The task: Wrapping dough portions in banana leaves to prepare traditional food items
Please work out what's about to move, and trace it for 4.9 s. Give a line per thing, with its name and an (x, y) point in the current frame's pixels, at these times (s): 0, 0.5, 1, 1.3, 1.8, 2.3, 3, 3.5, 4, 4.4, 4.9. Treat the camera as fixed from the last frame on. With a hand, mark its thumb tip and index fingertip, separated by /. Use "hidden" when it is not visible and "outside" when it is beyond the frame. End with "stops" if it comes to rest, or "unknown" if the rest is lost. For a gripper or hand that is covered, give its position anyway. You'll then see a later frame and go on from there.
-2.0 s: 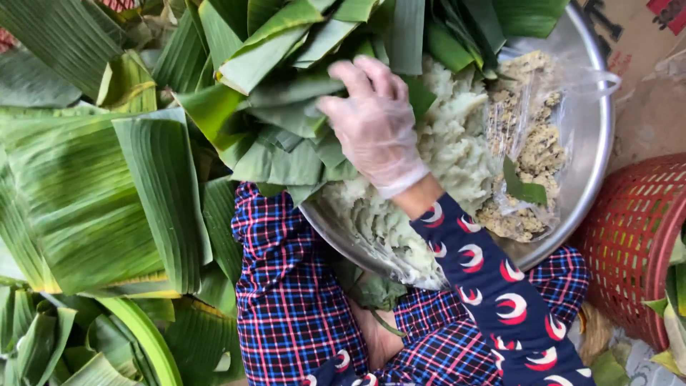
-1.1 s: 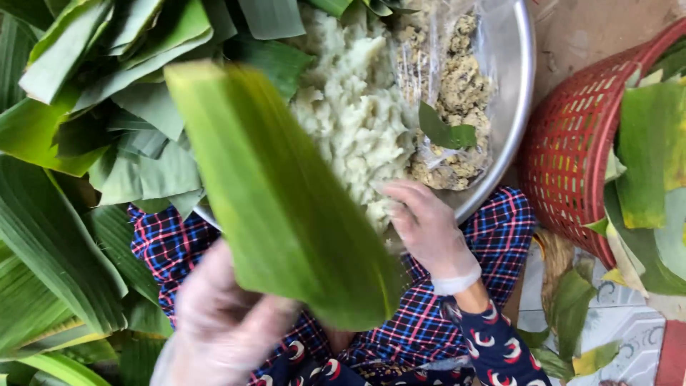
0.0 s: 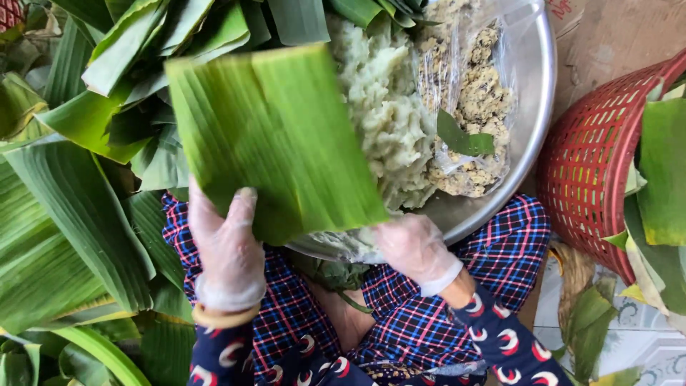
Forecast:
square banana leaf piece: (273, 142) (269, 157) (272, 158) (269, 160) (268, 163) (109, 214) (92, 230) stops
white dough portion: hidden (392, 225) (397, 232) (386, 241) (391, 238) (376, 239) (378, 237) (414, 222) (345, 221) (346, 203) (337, 199)
left hand: (253, 185)/(218, 146) (249, 192)/(223, 170) (246, 193)/(225, 171) (243, 195)/(219, 174) (243, 197)/(220, 175) (87, 267)/(42, 245) (142, 286)/(92, 282) (337, 180)/(344, 163) (350, 195)/(357, 165) (367, 190)/(370, 165) (318, 163)/(341, 149)
right hand: (371, 238)/(382, 238) (387, 224)/(379, 215) (387, 235)/(384, 229) (378, 242)/(374, 236) (393, 239)/(378, 227) (361, 248)/(363, 215) (400, 241)/(366, 212) (390, 222)/(393, 222) (347, 223)/(353, 217) (358, 232)/(355, 174) (335, 222)/(343, 170)

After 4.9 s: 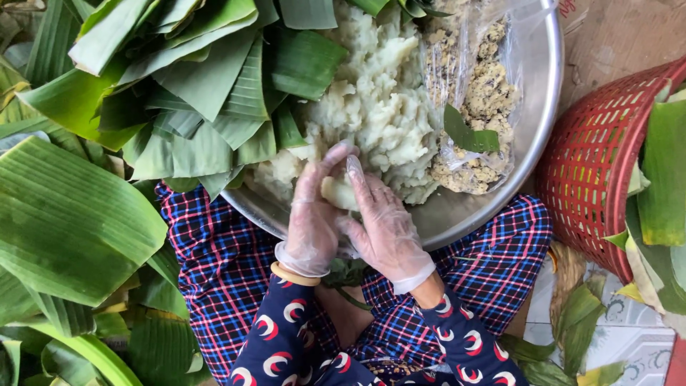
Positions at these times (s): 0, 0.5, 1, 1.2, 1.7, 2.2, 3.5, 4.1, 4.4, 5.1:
white dough portion: (340, 193) (358, 207) (359, 206) (356, 210) (355, 210) (355, 210) (356, 210) (357, 205) (359, 200) (351, 205)
left hand: (322, 156)/(346, 141) (360, 191)/(368, 155) (360, 182)/(370, 155) (355, 180)/(366, 156) (358, 178)/(366, 156) (356, 179)/(365, 157) (358, 177)/(366, 155) (354, 166)/(368, 152) (352, 169)/(368, 155) (322, 159)/(368, 153)
right hand: (337, 217)/(346, 163) (358, 218)/(354, 203) (361, 214)/(356, 203) (352, 216)/(349, 203) (353, 219)/(350, 198) (354, 223)/(349, 200) (354, 223)/(348, 199) (364, 213)/(353, 208) (350, 212)/(354, 173) (346, 208)/(336, 197)

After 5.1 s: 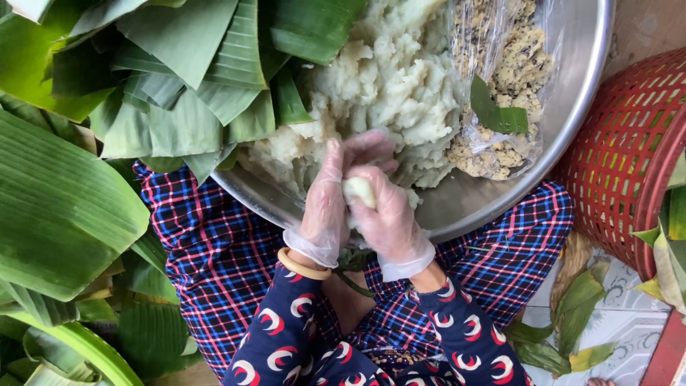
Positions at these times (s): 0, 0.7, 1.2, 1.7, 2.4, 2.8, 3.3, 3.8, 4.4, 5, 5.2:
white dough portion: (359, 192) (365, 186) (346, 209) (349, 219) (359, 214) (355, 211) (353, 208) (353, 205) (354, 207) (369, 192) (349, 195)
left hand: (331, 141)/(383, 134) (359, 149)/(386, 135) (308, 147)/(372, 129) (309, 144)/(372, 132) (340, 148)/(385, 138) (348, 148)/(379, 132) (349, 148)/(375, 134) (349, 148)/(373, 130) (348, 151)/(373, 134) (354, 149)/(381, 135) (327, 145)/(364, 133)
right hand: (353, 195)/(343, 182) (357, 189)/(353, 193) (341, 196)/(335, 195) (335, 214)/(341, 220) (351, 204)/(353, 195) (351, 207)/(342, 195) (353, 204)/(341, 194) (356, 200)/(341, 193) (345, 204)/(343, 182) (360, 189)/(359, 162) (335, 198)/(332, 163)

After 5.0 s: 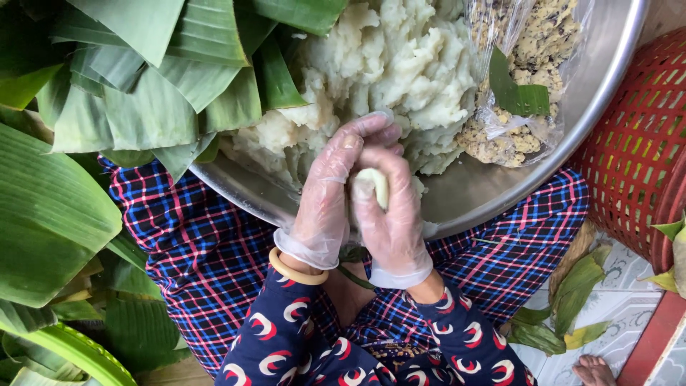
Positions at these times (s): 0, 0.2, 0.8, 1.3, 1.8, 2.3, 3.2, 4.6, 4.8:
white dough portion: (371, 188) (348, 189) (355, 200) (362, 182) (355, 186) (355, 188) (358, 187) (358, 183) (359, 171)
left hand: (354, 138)/(385, 120) (323, 132)/(365, 117) (329, 136)/(368, 118) (358, 141)/(381, 119) (352, 141)/(372, 116) (353, 142)/(371, 116) (354, 140)/(373, 119) (347, 137)/(377, 119) (353, 136)/(370, 106)
right hand: (361, 186)/(359, 151) (333, 192)/(328, 152) (343, 203)/(333, 176) (342, 186)/(354, 133) (341, 193)/(345, 147) (341, 198)/(346, 147) (346, 194)/(349, 147) (341, 179)/(342, 178) (344, 178)/(348, 118)

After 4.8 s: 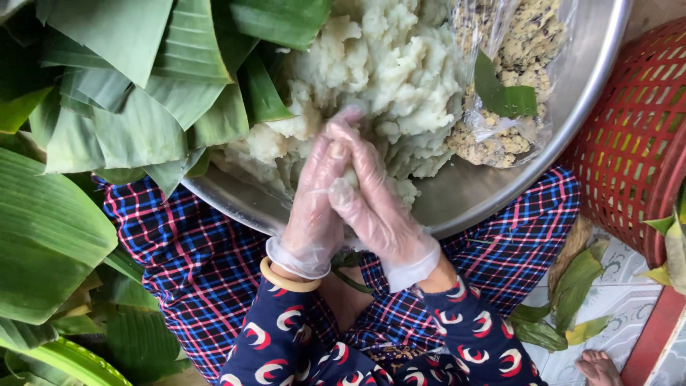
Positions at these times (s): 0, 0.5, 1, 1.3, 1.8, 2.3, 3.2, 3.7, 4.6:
white dough portion: (349, 178) (324, 194) (342, 188) (324, 188) (353, 181) (366, 179) (341, 177) (349, 175) (326, 185)
small dark green leaf scrap: (499, 94) (499, 94) (499, 94) (499, 94) (499, 94) (499, 94) (499, 94) (484, 82) hidden
left hand: (342, 144)/(359, 113) (315, 139)/(327, 132) (345, 166)/(348, 131) (309, 149)/(343, 118) (338, 150)/(358, 136) (357, 166)/(363, 147) (298, 139)/(343, 119) (329, 141)/(347, 124) (324, 154)/(330, 120)
right hand: (335, 186)/(337, 126) (349, 204)/(359, 208) (387, 228)/(369, 229) (324, 195)/(332, 180) (525, 49)/outside (506, 30)/outside (349, 171)/(334, 160) (463, 108)/(483, 46) (332, 175)/(310, 152)

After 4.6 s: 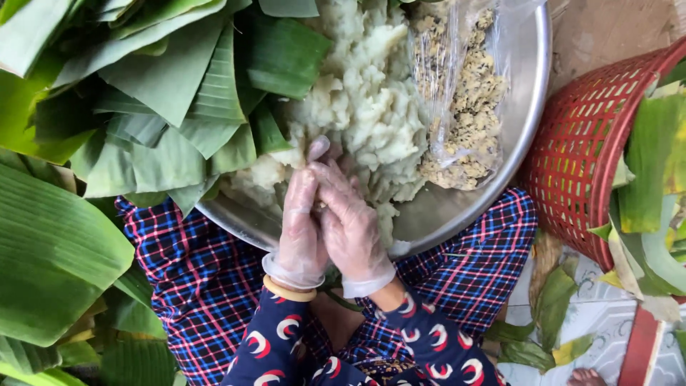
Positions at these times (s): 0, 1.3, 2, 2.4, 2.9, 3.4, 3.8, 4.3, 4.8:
white dough portion: (318, 206) (341, 220) (338, 211) (331, 210) (337, 213) (340, 205) stops
pinch of tan filling: hidden hidden (341, 205) (323, 217) hidden hidden hidden hidden hidden
left hand: (317, 180)/(321, 153) (351, 183)/(346, 143) (328, 198)/(325, 152) (325, 195)/(323, 153) (332, 187)/(330, 149) (337, 198)/(335, 150) (336, 192)/(338, 150) (337, 185)/(340, 152) (338, 184)/(340, 153)
right hand: (323, 197)/(305, 178) (352, 213)/(333, 195) (349, 241)/(369, 258) (339, 212)/(336, 209) (344, 214)/(348, 206) (333, 212)/(342, 183) (338, 208)/(333, 183) (344, 205)/(334, 182) (346, 204)/(333, 182)

